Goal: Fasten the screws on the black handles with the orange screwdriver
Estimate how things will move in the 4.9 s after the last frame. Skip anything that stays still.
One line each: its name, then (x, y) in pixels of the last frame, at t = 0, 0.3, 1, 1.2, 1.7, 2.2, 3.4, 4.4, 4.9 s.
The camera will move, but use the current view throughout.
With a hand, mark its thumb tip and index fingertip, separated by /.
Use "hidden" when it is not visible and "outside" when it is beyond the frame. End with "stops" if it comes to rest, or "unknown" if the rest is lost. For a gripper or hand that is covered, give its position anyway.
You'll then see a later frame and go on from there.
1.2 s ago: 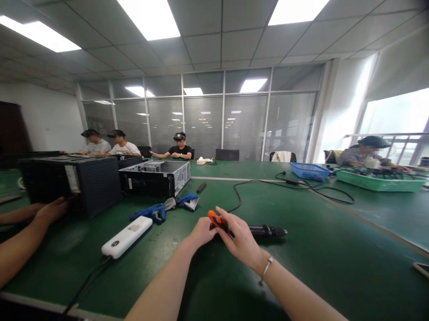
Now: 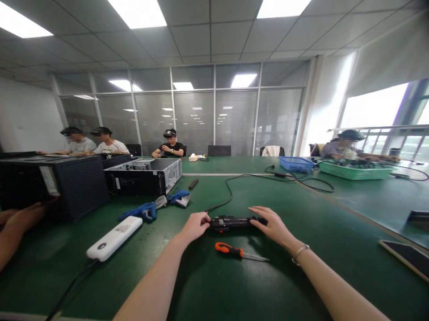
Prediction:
corded black electric screwdriver body: (238, 224) (238, 226) (274, 212) (300, 213) (308, 213) (308, 211) (313, 218) stops
black handle cover shell: (233, 220) (234, 222) (266, 207) (291, 207) (300, 207) (299, 206) (265, 211) (237, 227) (224, 228)
left hand: (209, 225)/(212, 224) (208, 226)/(211, 224) (211, 227)/(214, 222) (211, 229)/(215, 225) (211, 229)/(214, 226) (211, 229)/(214, 227) (211, 230)/(213, 227) (229, 253)/(230, 238) (243, 265)/(245, 254)
right hand: (253, 222)/(249, 210) (251, 227)/(246, 217) (280, 214)/(280, 211) (304, 215)/(306, 218) (312, 214)/(313, 217) (312, 213)/(314, 218) (280, 219)/(282, 217) (246, 232)/(243, 225) (240, 235)/(236, 228)

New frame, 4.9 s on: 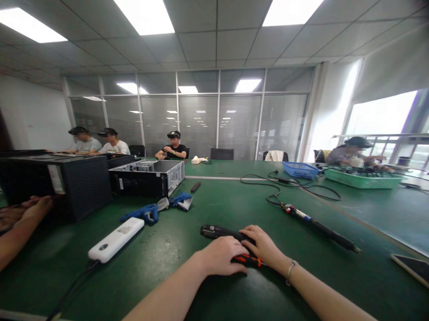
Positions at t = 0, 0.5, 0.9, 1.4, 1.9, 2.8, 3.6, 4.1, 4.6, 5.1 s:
orange-handled screwdriver: (253, 261) (223, 223) (205, 225) (196, 230) (192, 218) (184, 229) stops
corded black electric screwdriver body: (320, 226) (320, 226) (320, 226) (320, 226) (320, 226) (318, 225) (256, 225) (247, 230) (242, 235) (242, 232)
black handle cover shell: (227, 234) (232, 242) (229, 248) (232, 245) (232, 246) (236, 248) (243, 253) (242, 248) (236, 230) (236, 228)
left hand: (247, 274)/(249, 262) (218, 228)/(218, 224) (207, 231)/(206, 229) (193, 233)/(191, 231) (184, 227)/(186, 227) (223, 265)/(226, 233) (224, 261)/(225, 246) (225, 255)/(227, 239) (222, 238)/(226, 223) (222, 238)/(224, 220)
right hand: (243, 241)/(239, 233) (243, 248)/(238, 239) (246, 258)/(242, 248) (251, 255)/(249, 246) (250, 257)/(247, 246) (313, 227)/(323, 228) (259, 230)/(258, 222) (250, 234)/(245, 225) (249, 241)/(243, 229) (248, 236)/(242, 225)

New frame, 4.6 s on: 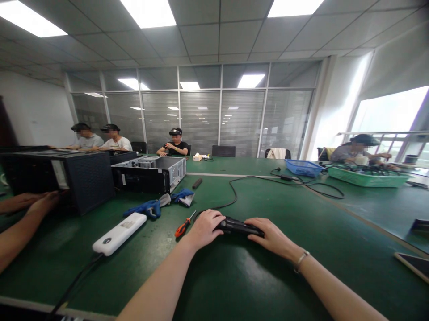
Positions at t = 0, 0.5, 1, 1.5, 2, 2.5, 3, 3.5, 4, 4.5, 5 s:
black handle cover shell: (238, 226) (237, 224) (233, 223) (233, 223) (232, 225) (231, 224) (232, 221) (231, 224) (232, 223) stops
left hand: (224, 234)/(227, 219) (223, 234)/(226, 216) (220, 234)/(222, 217) (218, 232)/(221, 217) (219, 233)/(221, 217) (219, 232)/(221, 216) (219, 230)/(220, 214) (217, 234)/(220, 220) (220, 233)/(221, 219) (181, 215)/(172, 209) (192, 221)/(185, 222)
right hand: (250, 237)/(245, 225) (249, 232)/(244, 221) (248, 231)/(241, 220) (246, 230)/(240, 220) (246, 231)/(240, 220) (242, 230)/(239, 220) stops

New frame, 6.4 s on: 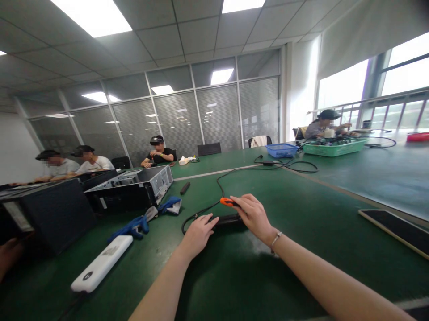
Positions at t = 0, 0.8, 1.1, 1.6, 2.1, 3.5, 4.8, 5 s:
orange-handled screwdriver: (230, 202) (222, 201) (222, 201) (224, 200) (225, 200) (228, 198) (212, 213) (210, 215)
black handle cover shell: (227, 219) (221, 222) (220, 223) (220, 223) (219, 221) (222, 222) (214, 223) (213, 224)
left hand: (211, 231)/(219, 218) (212, 233)/(218, 222) (212, 233)/(219, 221) (211, 234)/(217, 223) (206, 230)/(210, 222) (211, 233)/(216, 224) (206, 233)/(211, 223) (206, 232)/(212, 223)
right hand: (236, 206)/(230, 198) (221, 207)/(224, 191) (220, 207)/(224, 191) (222, 206)/(227, 189) (224, 206)/(229, 188) (226, 204)/(233, 187) (213, 220)/(211, 206) (211, 222)/(206, 208)

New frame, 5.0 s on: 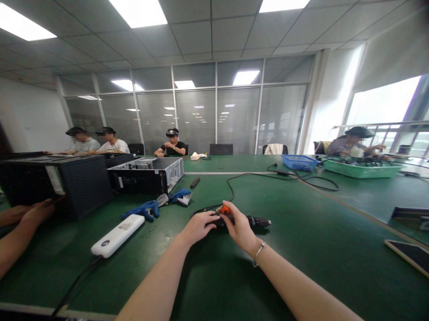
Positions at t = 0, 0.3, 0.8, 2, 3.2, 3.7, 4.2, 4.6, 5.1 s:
orange-handled screwdriver: (225, 210) (225, 207) (220, 202) (223, 206) (224, 204) (221, 205) (228, 199) (227, 199) (223, 196)
right hand: (225, 217)/(222, 203) (224, 211)/(222, 196) (217, 208)/(213, 192) (222, 210)/(219, 194) (225, 208)/(223, 187) (222, 212)/(221, 189) (227, 204)/(230, 189) (227, 204)/(228, 186) (222, 200)/(222, 181)

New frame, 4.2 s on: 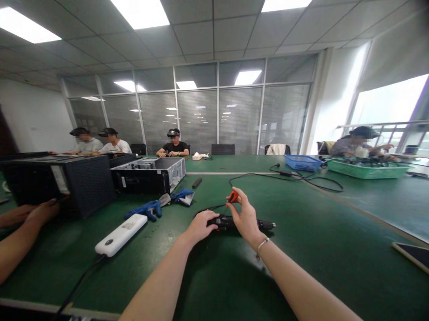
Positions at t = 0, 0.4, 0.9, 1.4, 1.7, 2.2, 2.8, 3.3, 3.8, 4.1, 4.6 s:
orange-handled screwdriver: (231, 199) (230, 199) (225, 196) (227, 195) (225, 196) (223, 197) (222, 201) (214, 202) (207, 205) stops
black handle cover shell: (229, 220) (228, 221) (228, 221) (227, 220) (227, 220) (225, 220) (223, 220) (218, 222) (238, 222) stops
left hand: (217, 228)/(221, 217) (216, 228)/(220, 217) (216, 228)/(219, 215) (211, 231)/(217, 215) (209, 230)/(216, 214) (209, 230)/(216, 215) (210, 230)/(217, 215) (211, 230)/(216, 219) (210, 230)/(211, 226) stops
right hand: (230, 204)/(233, 189) (229, 204)/(231, 186) (224, 200)/(225, 181) (227, 200)/(226, 183) (226, 201)/(222, 185) (225, 202)/(221, 184) (221, 204)/(219, 185) (214, 207)/(213, 190) (207, 209)/(203, 192) (207, 211)/(199, 195) (206, 212)/(200, 196)

